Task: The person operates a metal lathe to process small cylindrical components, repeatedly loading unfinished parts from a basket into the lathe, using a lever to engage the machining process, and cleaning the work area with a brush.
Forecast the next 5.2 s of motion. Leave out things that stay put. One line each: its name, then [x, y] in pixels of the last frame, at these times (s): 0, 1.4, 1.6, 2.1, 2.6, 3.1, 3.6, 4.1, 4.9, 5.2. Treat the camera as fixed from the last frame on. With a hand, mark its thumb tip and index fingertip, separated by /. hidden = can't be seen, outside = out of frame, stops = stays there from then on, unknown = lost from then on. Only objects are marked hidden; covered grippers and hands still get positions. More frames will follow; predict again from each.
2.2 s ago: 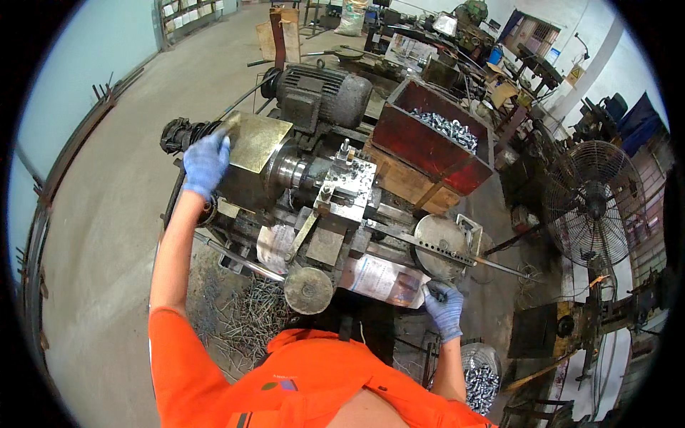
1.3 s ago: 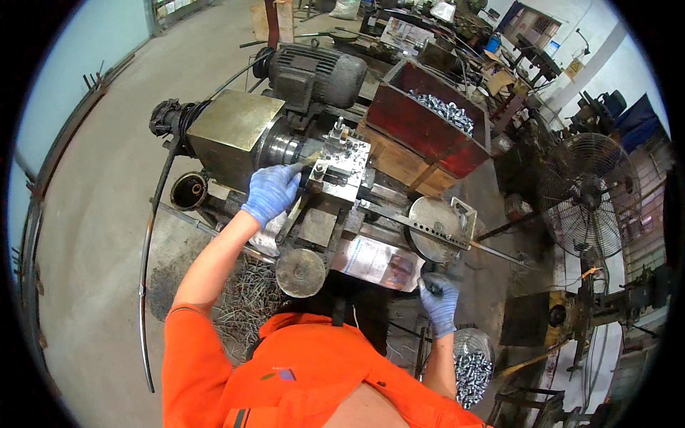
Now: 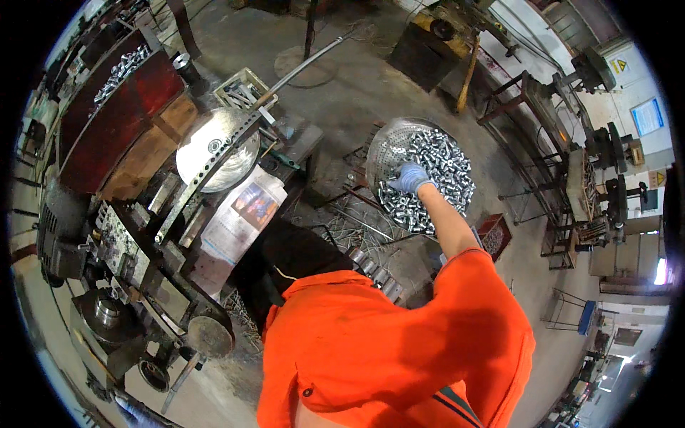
steel feed lever on a disc: [303, 66] [303, 66] [303, 66] [303, 66] [303, 66] [303, 66] [303, 66] [303, 66] [353, 87] [367, 116]
small cylindrical metal part: hidden [179, 305] [169, 313] hidden hidden hidden hidden [119, 285] [119, 285] hidden
left hand: [116, 399]/[126, 399] [166, 308]/[179, 301] [153, 323]/[163, 310] outside outside outside outside [199, 353]/[199, 353] [161, 372]/[165, 376] [158, 370]/[158, 373]
right hand: [389, 183]/[400, 174] [197, 330]/[180, 325] [187, 338]/[170, 330] [130, 306]/[123, 277] [132, 299]/[122, 275] [131, 307]/[126, 281] [122, 312]/[119, 287] [208, 162]/[211, 145] [328, 100]/[337, 86] [422, 137]/[429, 131]

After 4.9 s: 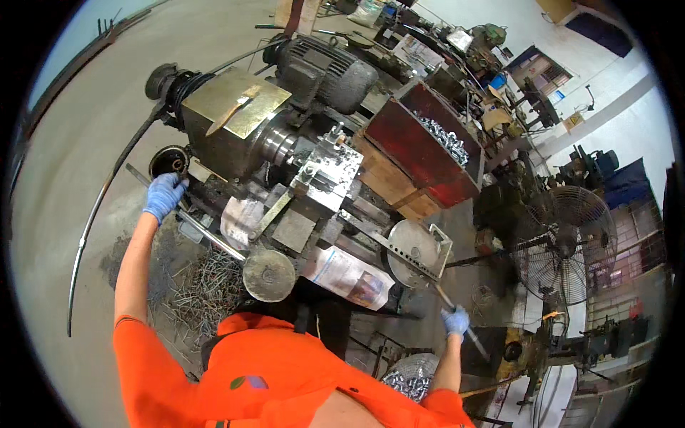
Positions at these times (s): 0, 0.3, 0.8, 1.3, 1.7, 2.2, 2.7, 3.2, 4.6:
steel feed lever on a disc: [458, 321] [435, 338] [430, 341] [427, 340] [426, 339] [426, 341] [424, 340] stops
right hand: [443, 309]/[454, 310] [438, 382]/[443, 384] [430, 386]/[438, 391] [429, 386]/[436, 392] [427, 388]/[434, 393] [426, 390]/[434, 393] [424, 389]/[431, 396] [421, 392]/[428, 398] [420, 390]/[426, 400]

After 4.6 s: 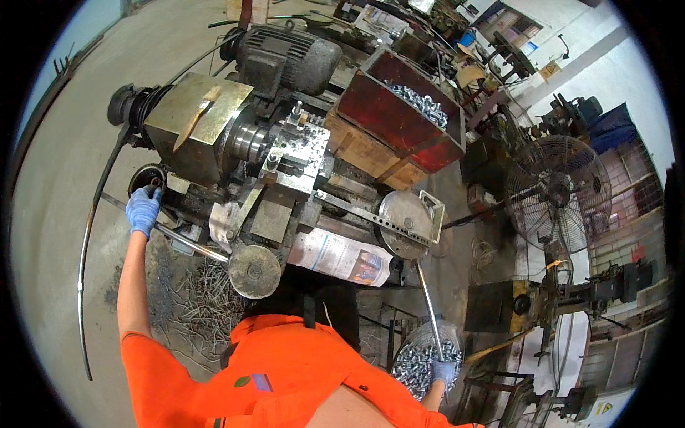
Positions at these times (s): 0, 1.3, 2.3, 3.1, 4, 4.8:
wooden-handled brush: [196, 118] [196, 118] [196, 118] [196, 118] [196, 118] [254, 146]
long curved clamping lever: [85, 248] [85, 248] [85, 248] [91, 215] [107, 202] [94, 253]
steel feed lever on a disc: [430, 312] [444, 302] [465, 245] stops
small cylindrical metal part: hidden hidden [261, 148] [261, 148] [319, 126] hidden
left hand: [158, 190]/[153, 189] [155, 192]/[149, 192] [181, 230]/[176, 231] [85, 199]/[84, 198] [120, 206]/[105, 192] [244, 161]/[244, 151]
right hand: [437, 358]/[445, 367] [438, 298]/[450, 295] [403, 294]/[411, 295] [262, 162]/[280, 151] [313, 122]/[332, 124] [367, 257]/[374, 249]

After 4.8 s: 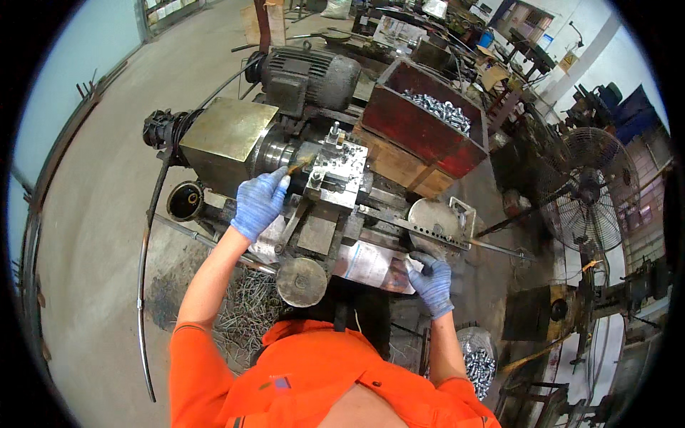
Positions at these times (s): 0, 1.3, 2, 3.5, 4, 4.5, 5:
wooden-handled brush: [296, 166] hidden hidden [230, 139] stops
long curved clamping lever: [142, 267] [142, 267] [142, 267] [142, 267] [142, 267] [142, 267] [144, 253]
small cylindrical metal part: hidden hidden hidden [345, 252] [325, 231] hidden hidden
left hand: [287, 180]/[286, 170] [247, 216]/[244, 212] [245, 216]/[243, 213] [351, 241]/[345, 250] [318, 221]/[314, 231] [134, 236]/[127, 231] [149, 279]/[141, 282]
right hand: [406, 264]/[412, 257] [449, 355]/[454, 359] [438, 355]/[447, 355] [343, 277]/[343, 254] [312, 259]/[313, 238] [291, 182]/[310, 169] [278, 183]/[299, 170]

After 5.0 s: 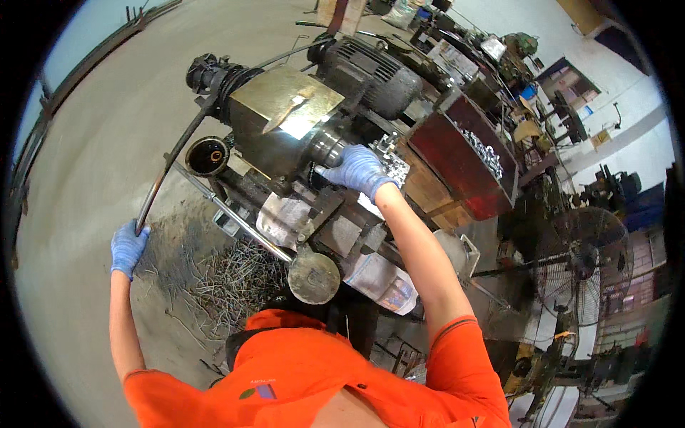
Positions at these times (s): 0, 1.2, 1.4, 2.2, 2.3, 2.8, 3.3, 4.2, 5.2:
long curved clamping lever: [152, 198] [122, 178] [133, 164] [128, 193] stops
steel feed lever on a disc: [487, 292] [487, 292] [487, 292] [488, 297] [489, 296] [486, 316] [450, 347] [441, 345] [438, 347]
left hand: [147, 227]/[137, 227] [108, 190]/[108, 191] [132, 167]/[128, 157] [213, 210]/[209, 209] [213, 213]/[207, 210] [217, 169]/[215, 162] [228, 176]/[219, 175] [227, 169]/[218, 166] [225, 168]/[217, 166]
right hand: [320, 172]/[342, 166] [322, 168]/[341, 168] [348, 166]/[365, 166] [479, 298]/[487, 297] [478, 301]/[491, 294] [468, 308]/[480, 305] [449, 393]/[454, 398] [442, 394]/[445, 399] [438, 397]/[441, 403]

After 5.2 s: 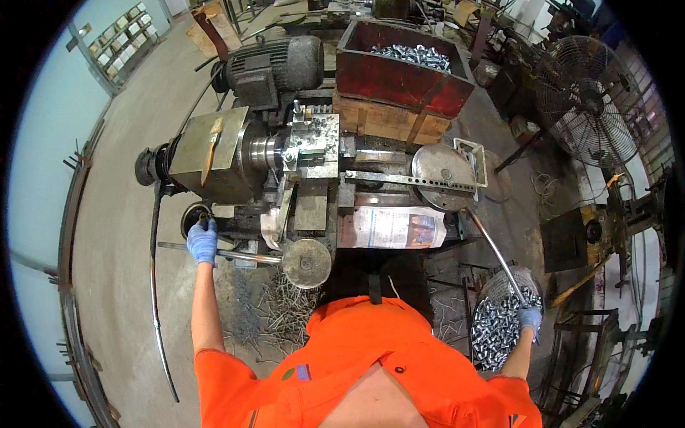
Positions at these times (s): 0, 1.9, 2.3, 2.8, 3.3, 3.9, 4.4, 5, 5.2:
steel feed lever on a disc: [498, 258] [495, 260] [495, 263] [494, 262] [503, 244] [499, 170] [504, 179] stops
left hand: [212, 220]/[207, 222] [211, 218]/[207, 220] [212, 218]/[206, 219] [212, 218]/[207, 219] [207, 224]/[203, 227] [177, 255]/[184, 253] [252, 246]/[243, 253] [216, 259]/[212, 258] [138, 265]/[138, 264]
right hand: [522, 308]/[528, 313] [516, 314]/[523, 321] [514, 317]/[522, 322] [512, 315]/[521, 321] [495, 243]/[508, 238] [488, 196]/[506, 179] [469, 253]/[478, 249] [383, 166]/[393, 156] [277, 170]/[286, 152]

